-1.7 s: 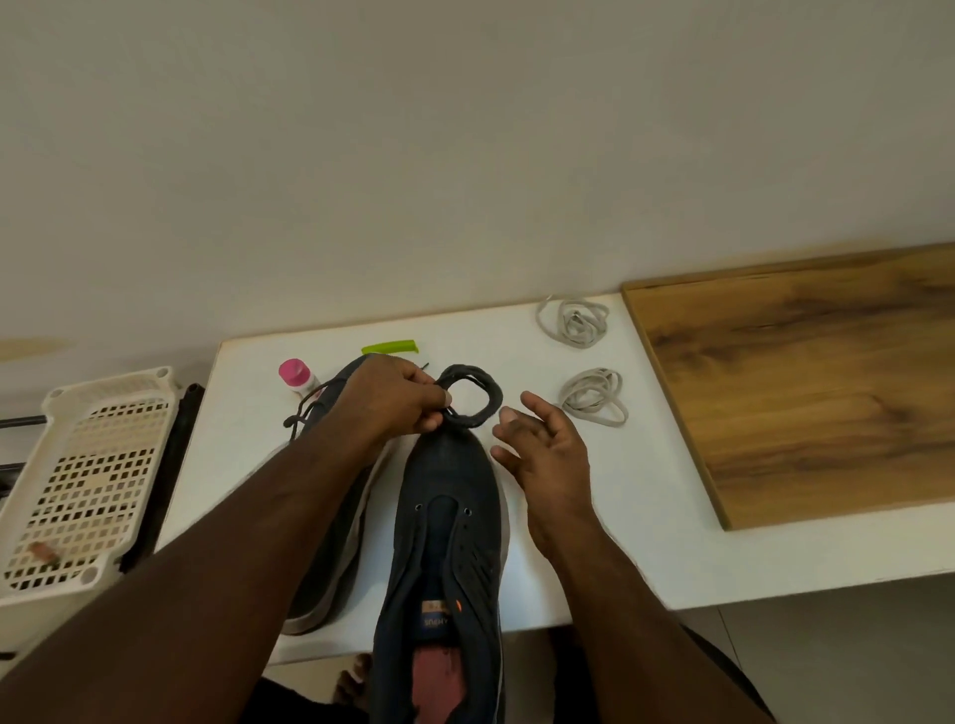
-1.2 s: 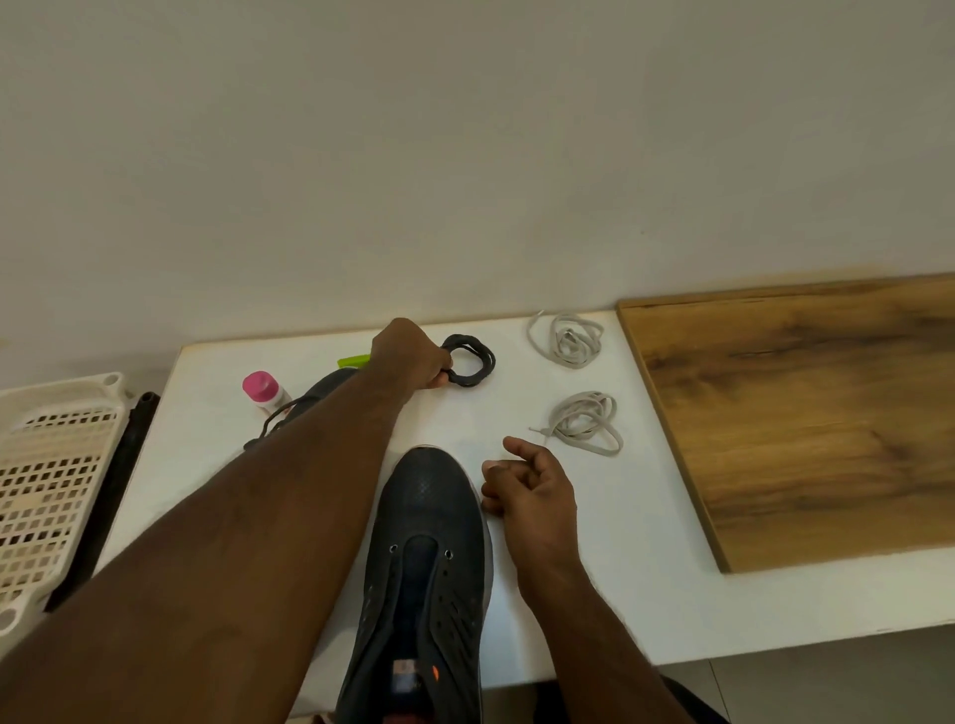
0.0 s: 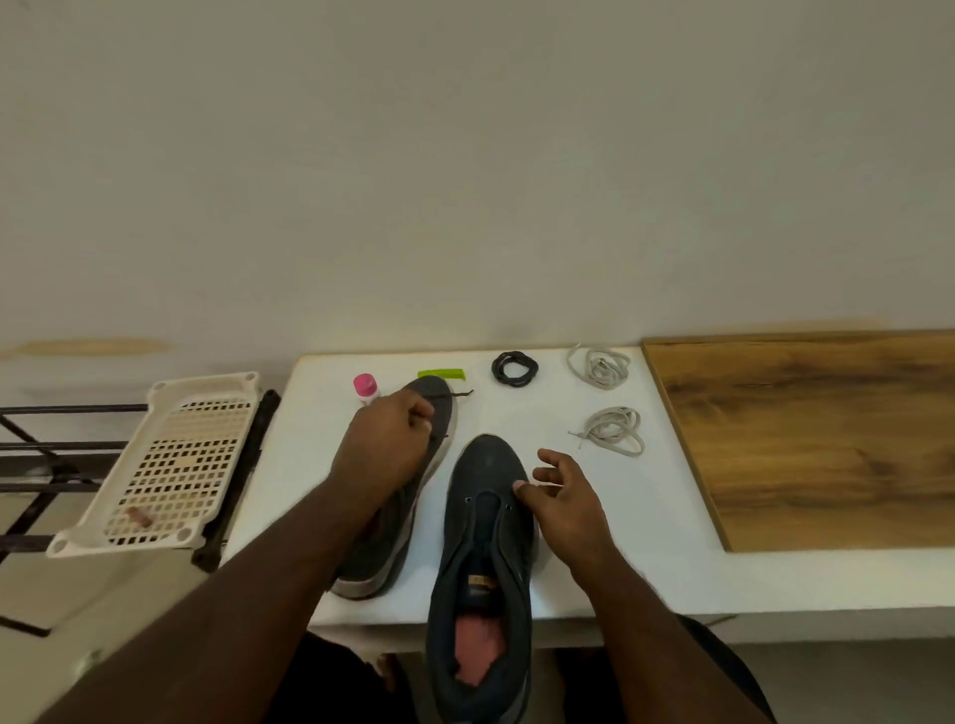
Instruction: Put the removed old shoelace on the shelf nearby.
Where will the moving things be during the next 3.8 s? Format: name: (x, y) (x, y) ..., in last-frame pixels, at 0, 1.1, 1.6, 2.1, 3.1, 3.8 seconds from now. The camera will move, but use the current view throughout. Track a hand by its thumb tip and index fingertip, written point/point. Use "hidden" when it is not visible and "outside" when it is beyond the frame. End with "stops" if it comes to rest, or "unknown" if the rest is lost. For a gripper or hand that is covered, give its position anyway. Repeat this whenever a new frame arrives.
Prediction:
dark grey sneaker without lace: (482, 567) (514, 506) (463, 509) (308, 522) stops
dark grey laced sneaker: (397, 493) (415, 516) (380, 476) (410, 486) (479, 539) (486, 556)
loose dark shoelace: (452, 394) (396, 479) (351, 427) (401, 428) (479, 490) (531, 515)
left hand: (417, 417)/(432, 410) (383, 537)/(374, 503) (316, 497)/(319, 444) (372, 495)/(375, 457) (426, 545)/(406, 534) (481, 529)/(483, 521)
right hand: (512, 480)/(535, 450) (515, 478)/(531, 437) (436, 560)/(446, 533) (490, 486)/(478, 485) (480, 545)/(508, 513) (569, 500)/(582, 475)

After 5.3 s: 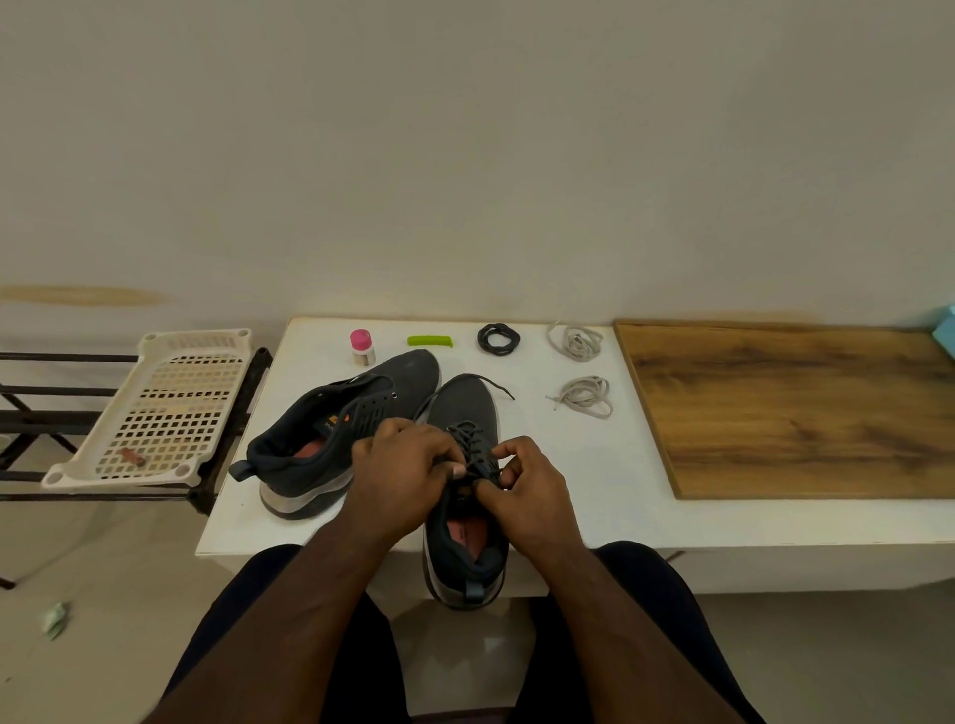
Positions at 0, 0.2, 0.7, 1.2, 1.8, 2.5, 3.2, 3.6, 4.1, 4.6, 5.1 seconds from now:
loose dark shoelace: (469, 449) (452, 448) (459, 446) (458, 446) (465, 443) (467, 440) (465, 442) (466, 441) (474, 443) (488, 444) (489, 440)
left hand: (446, 450)/(452, 451) (418, 434)/(425, 425) (427, 441)/(431, 424) (436, 448)/(440, 429) (453, 456)/(434, 444) (447, 479)/(428, 494) stops
right hand: (474, 481)/(491, 459) (476, 480)/(490, 460) (474, 480)/(487, 458) (472, 479)/(488, 456) (484, 455)/(483, 441) (480, 455)/(479, 432) (470, 466)/(465, 461) (465, 468)/(463, 454) (461, 469)/(473, 466) (489, 442)/(491, 443) (484, 445)/(488, 439)

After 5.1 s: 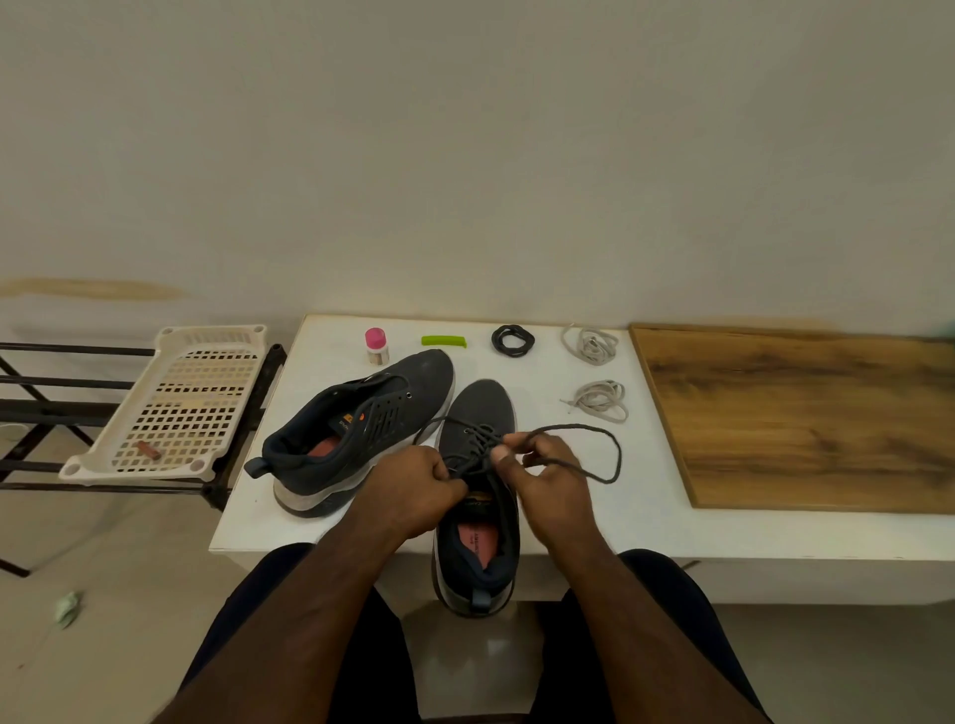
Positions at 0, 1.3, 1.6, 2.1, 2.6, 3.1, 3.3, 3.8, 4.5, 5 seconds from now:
loose dark shoelace: (504, 443) (486, 449) (499, 452) (482, 449) (486, 447) (478, 446) (484, 449) (472, 444) (472, 446) (481, 450)
left hand: (460, 482)/(443, 491) (443, 476)/(436, 476) (483, 478)/(495, 445) (456, 452)/(462, 451) (474, 455)/(473, 461) (445, 442)/(449, 445) (465, 462)/(468, 440) (424, 433)/(434, 439) (435, 442)/(446, 425) (465, 461)/(475, 455)
right hand: (500, 448)/(504, 443) (513, 485)/(526, 473) (498, 490)/(514, 481) (499, 484)/(521, 483) (500, 483)/(519, 484) (500, 484)/(517, 483) (495, 484)/(511, 482) stops

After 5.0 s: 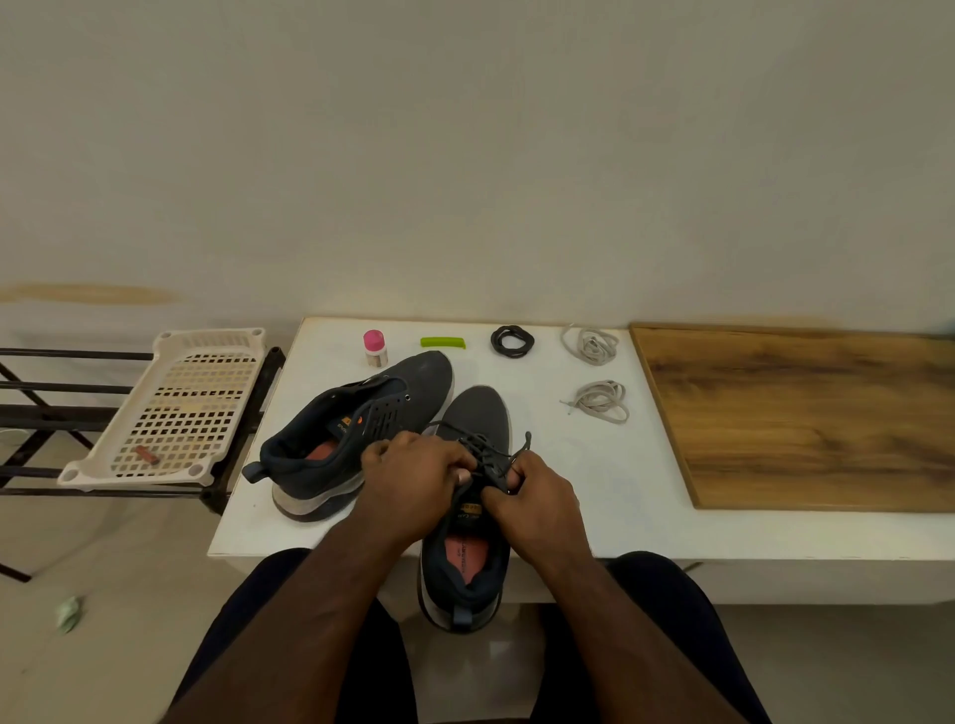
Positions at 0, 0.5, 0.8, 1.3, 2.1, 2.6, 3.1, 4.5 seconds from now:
left hand: (464, 463)/(474, 457) (458, 457)/(471, 448) (406, 434)/(425, 433) (412, 439)/(430, 440) (439, 453)/(454, 457) (454, 448)/(449, 448) (468, 473)/(451, 488) (464, 473)/(453, 486)
right hand: (490, 489)/(509, 488) (490, 490)/(513, 483) (488, 490)/(512, 480) (484, 493)/(507, 481) (483, 490)/(501, 468) (506, 453)/(508, 458) (493, 467)/(489, 472) (503, 460)/(498, 454)

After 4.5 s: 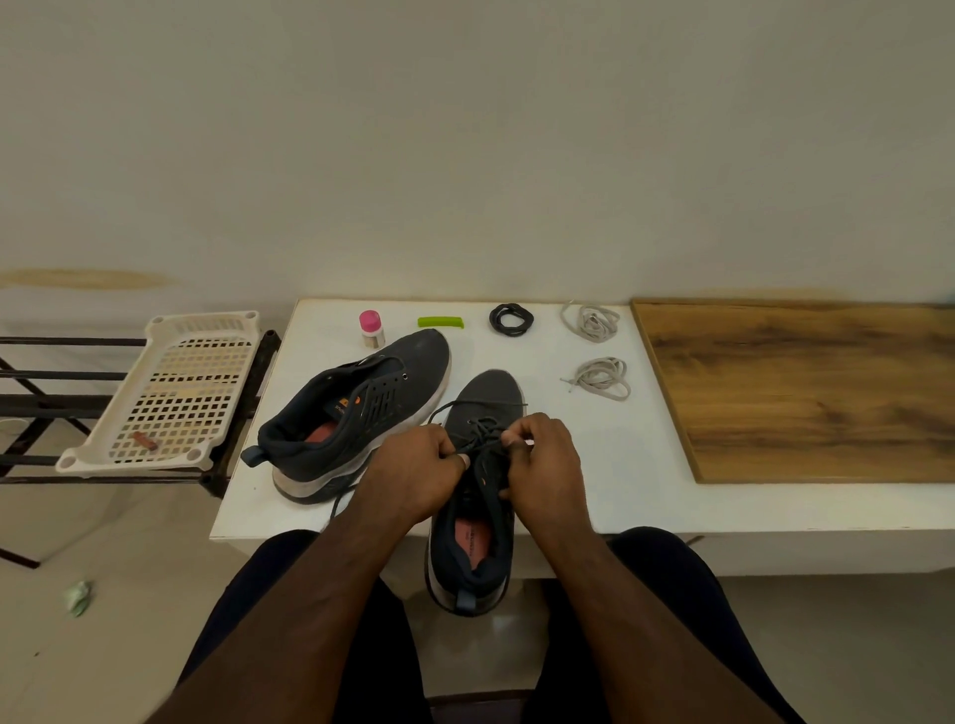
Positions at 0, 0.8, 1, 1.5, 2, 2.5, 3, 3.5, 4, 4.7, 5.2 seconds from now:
right hand: (504, 438)/(498, 433) (516, 432)/(511, 439) (491, 445)/(488, 452) (512, 434)/(505, 446) (510, 434)/(504, 445) (493, 443)/(492, 443) (506, 438)/(503, 447) (486, 448)/(487, 458) (488, 449)/(487, 459) (504, 445)/(501, 456) (498, 453)/(490, 452)

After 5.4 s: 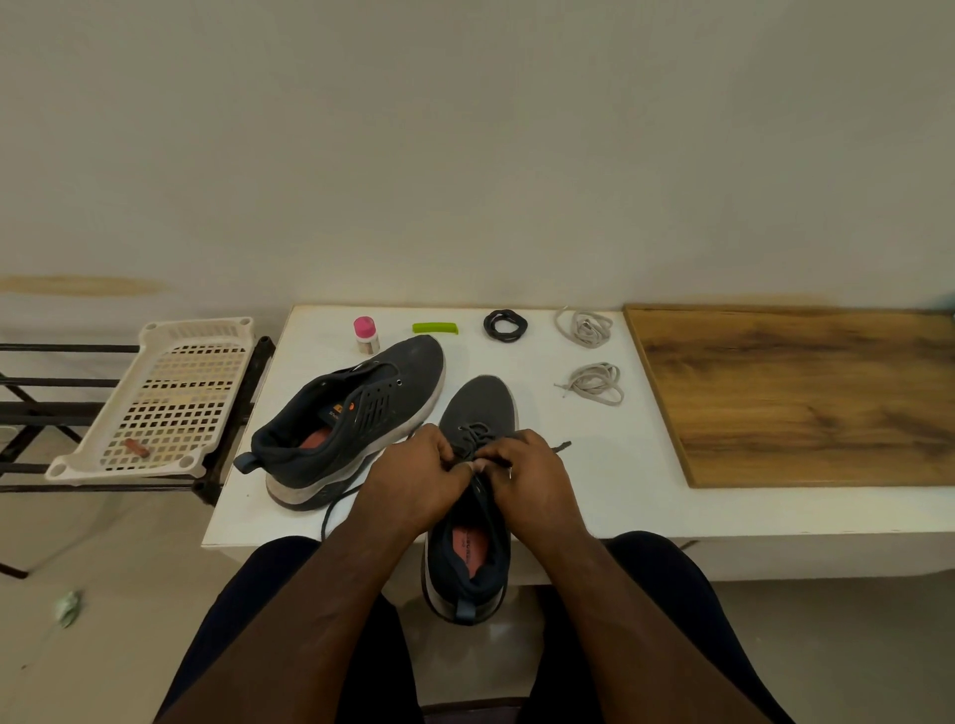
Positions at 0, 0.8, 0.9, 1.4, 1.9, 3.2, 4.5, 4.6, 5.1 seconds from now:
left hand: (468, 459)/(448, 458) (467, 462)/(458, 452) (465, 465)/(458, 451) (441, 468)/(436, 464) (474, 451)/(487, 439) (451, 432)/(454, 432) (414, 416)/(414, 415) (437, 430)/(434, 408) (422, 416)/(424, 416)
right hand: (483, 457)/(477, 456) (539, 431)/(554, 397) (511, 454)/(518, 427) (510, 454)/(523, 460) (503, 461)/(515, 465) stops

